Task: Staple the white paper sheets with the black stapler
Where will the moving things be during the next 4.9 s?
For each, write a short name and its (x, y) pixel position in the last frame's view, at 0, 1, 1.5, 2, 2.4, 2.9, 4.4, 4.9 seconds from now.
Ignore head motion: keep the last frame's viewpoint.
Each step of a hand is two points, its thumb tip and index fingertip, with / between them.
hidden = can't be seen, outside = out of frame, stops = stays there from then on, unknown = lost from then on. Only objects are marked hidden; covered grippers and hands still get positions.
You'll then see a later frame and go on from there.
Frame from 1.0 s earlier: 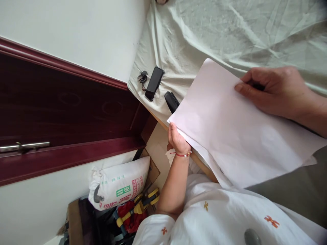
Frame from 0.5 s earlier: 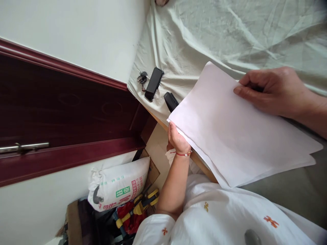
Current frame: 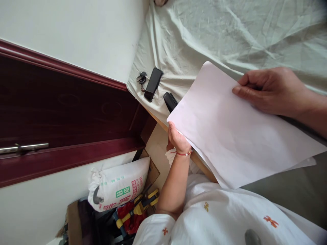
stack of white paper sheets: (234, 127) (230, 133) (220, 128) (225, 116) (224, 108) (226, 94) (244, 126) (245, 130)
left hand: (168, 121)/(171, 114) (169, 119)/(173, 113) (158, 119)/(160, 110) (154, 112)/(160, 101) (176, 117)/(176, 113) (186, 120)/(191, 127) (182, 132)/(188, 136) (178, 110)/(177, 122)
right hand: (231, 90)/(239, 94) (235, 101)/(241, 106) (230, 93)/(229, 71) (231, 94)/(235, 98) (233, 84)/(244, 89) (242, 72)/(249, 82) (239, 88)/(238, 96) (235, 95)/(241, 101)

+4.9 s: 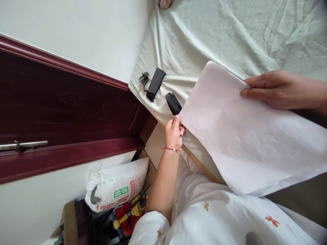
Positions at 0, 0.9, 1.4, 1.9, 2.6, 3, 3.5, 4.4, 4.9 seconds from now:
left hand: (181, 111)/(178, 122) (177, 111)/(178, 124) (179, 116)/(177, 123) (181, 116)/(176, 118) (174, 116)/(171, 112) (172, 119)/(172, 110) (175, 124)/(179, 108) (158, 111)/(153, 104) (154, 96)/(144, 88)
right hand: (237, 96)/(242, 103) (237, 91)/(235, 96) (238, 92)/(230, 87) (238, 94)/(228, 93) (240, 91)/(232, 90) (240, 90)/(232, 90) (240, 90)/(232, 91) (241, 95)/(232, 98) (241, 94)/(232, 98)

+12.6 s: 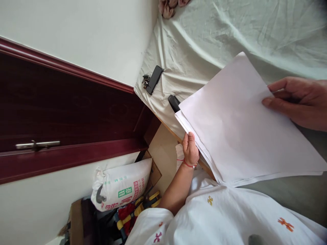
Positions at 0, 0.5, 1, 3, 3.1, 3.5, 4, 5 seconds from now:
stack of white paper sheets: (241, 125) (239, 127) (240, 130) (244, 125) (244, 125) (244, 131) (245, 134) (237, 136)
left hand: (189, 133)/(194, 130) (187, 132)/(193, 127) (189, 133)/(193, 128) (184, 115)/(184, 113) (184, 115)/(184, 112) (177, 112)/(188, 108) (184, 113)/(184, 118) (181, 114)/(175, 117)
right hand: (263, 99)/(260, 96) (262, 100)/(260, 103) (262, 105)/(259, 107) (261, 109)/(267, 114) (263, 106)/(267, 112) (261, 115)/(267, 118) unknown

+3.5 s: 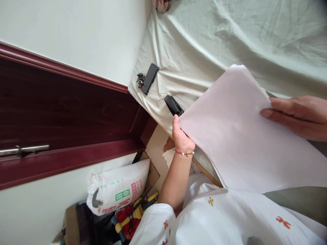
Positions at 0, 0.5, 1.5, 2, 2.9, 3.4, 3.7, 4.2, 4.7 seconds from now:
stack of white paper sheets: (246, 134) (246, 137) (238, 139) (229, 139) (230, 141) (237, 148) (240, 151) (240, 151) (234, 147)
left hand: (175, 114)/(187, 110) (182, 116)/(183, 120) (179, 116)/(172, 118) (175, 120)/(174, 119) (174, 118)/(175, 120) (174, 121)/(176, 119) (179, 122)/(179, 119) (177, 122)/(177, 121) (178, 123)/(175, 120)

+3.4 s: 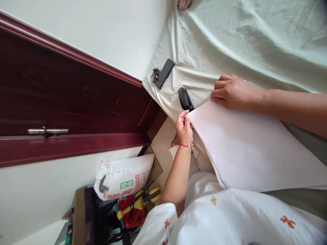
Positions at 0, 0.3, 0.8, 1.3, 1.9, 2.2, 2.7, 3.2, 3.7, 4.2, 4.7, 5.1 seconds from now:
left hand: (187, 114)/(188, 112) (192, 115)/(191, 113) (190, 114)/(189, 114) (191, 116)/(187, 113) (190, 118)/(191, 120) (191, 118)/(191, 120) (188, 116)/(191, 117) (187, 118)/(192, 116) (189, 117)/(193, 118) (190, 120)/(195, 115) (193, 120)/(195, 118) (193, 119)/(196, 118)
right hand: (212, 98)/(216, 101) (213, 99)/(218, 102) (213, 100)/(215, 102) (213, 97)/(214, 100) (214, 95)/(213, 100) (213, 98)/(211, 101) (212, 99)/(213, 103) (213, 100)/(213, 103) (211, 104)/(211, 103) (211, 102)/(211, 101) (211, 108)/(208, 105) (211, 106)/(211, 104)

